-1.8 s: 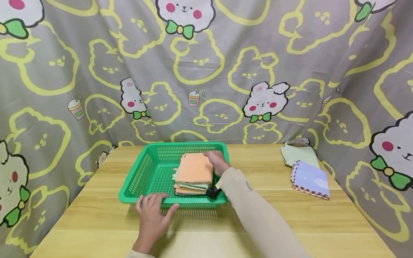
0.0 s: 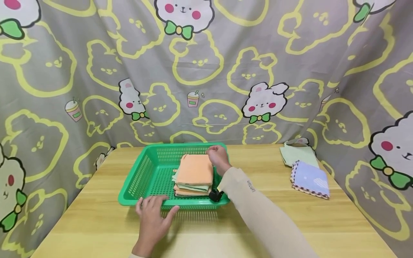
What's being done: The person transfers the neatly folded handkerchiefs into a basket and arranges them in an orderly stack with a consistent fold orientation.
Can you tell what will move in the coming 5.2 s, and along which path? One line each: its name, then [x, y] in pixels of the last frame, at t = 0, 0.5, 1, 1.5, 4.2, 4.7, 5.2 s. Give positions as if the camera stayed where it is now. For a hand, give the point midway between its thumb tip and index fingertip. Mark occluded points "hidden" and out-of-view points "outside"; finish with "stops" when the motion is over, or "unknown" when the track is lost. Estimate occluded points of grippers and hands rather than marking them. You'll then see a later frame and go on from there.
lavender handkerchief with checkered trim: [310, 179] [310, 179] [310, 179] [310, 179] [305, 176] [297, 174] [287, 173]
pale green handkerchief: [299, 155] [299, 155] [299, 155] [299, 155] [299, 155] [294, 153] [290, 153]
right hand: [208, 149] [216, 143] [233, 142] [251, 144] [321, 174] [314, 174] [302, 175]

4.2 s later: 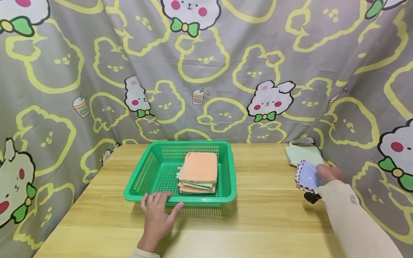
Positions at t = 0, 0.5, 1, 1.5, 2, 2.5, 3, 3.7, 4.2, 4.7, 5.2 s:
lavender handkerchief with checkered trim: [310, 176] [303, 174] [292, 173] [285, 170] [280, 163] [282, 159] [279, 155] [275, 150] [272, 148] [267, 145] [263, 144]
pale green handkerchief: [304, 154] [300, 152] [297, 152] [294, 151] [309, 153] stops
right hand: [327, 174] [320, 175] [307, 175] [297, 165] [291, 160] [291, 153] [289, 149] [284, 145] [281, 142] [277, 140] [273, 139]

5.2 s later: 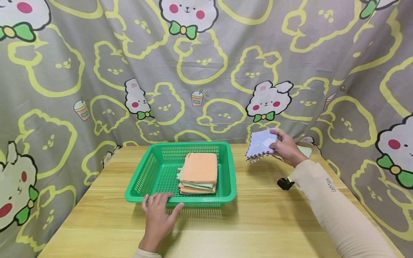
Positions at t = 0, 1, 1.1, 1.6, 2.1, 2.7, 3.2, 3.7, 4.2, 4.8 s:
lavender handkerchief with checkered trim: [261, 143] [255, 142] [254, 142] [249, 141] [243, 142] [235, 143] [230, 143] [226, 145] [220, 147] [214, 147]
right hand: [272, 139] [266, 137] [264, 137] [260, 137] [253, 136] [245, 137] [239, 137] [235, 138] [229, 139] [223, 139]

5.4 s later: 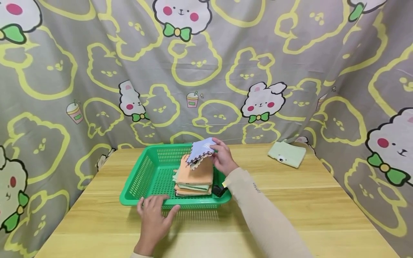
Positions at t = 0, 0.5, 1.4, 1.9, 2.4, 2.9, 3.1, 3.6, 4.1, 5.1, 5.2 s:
lavender handkerchief with checkered trim: [202, 150] [199, 149] [190, 153] [185, 160] [193, 165] stops
right hand: [210, 142] [206, 143] [198, 148] [194, 154] [202, 159] [207, 161] [207, 161] [208, 159] [207, 156] [214, 143] [216, 142]

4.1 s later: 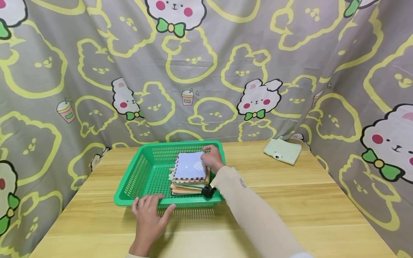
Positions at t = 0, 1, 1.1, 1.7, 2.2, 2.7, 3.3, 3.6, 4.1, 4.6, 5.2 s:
pale green handkerchief: [283, 150] [283, 150] [283, 150] [283, 150] [283, 150] [283, 150] [283, 150] [283, 150] [276, 151] [271, 152] [271, 153]
right hand: [203, 154] [210, 141] [212, 140] [231, 136] [252, 141] [268, 148] [283, 154] [281, 158] [276, 159] [274, 162] [281, 161]

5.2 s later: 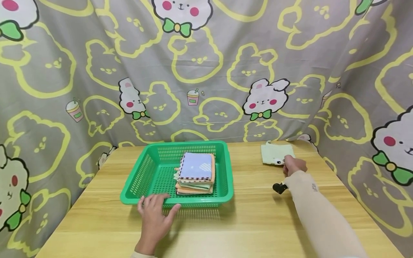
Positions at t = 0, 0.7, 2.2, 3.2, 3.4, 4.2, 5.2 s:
pale green handkerchief: [277, 154] [276, 157] [270, 154] [271, 150] [271, 148] [263, 142] [255, 135]
right hand: [287, 162] [289, 163] [285, 156] [284, 148] [283, 147] [276, 139] [267, 133]

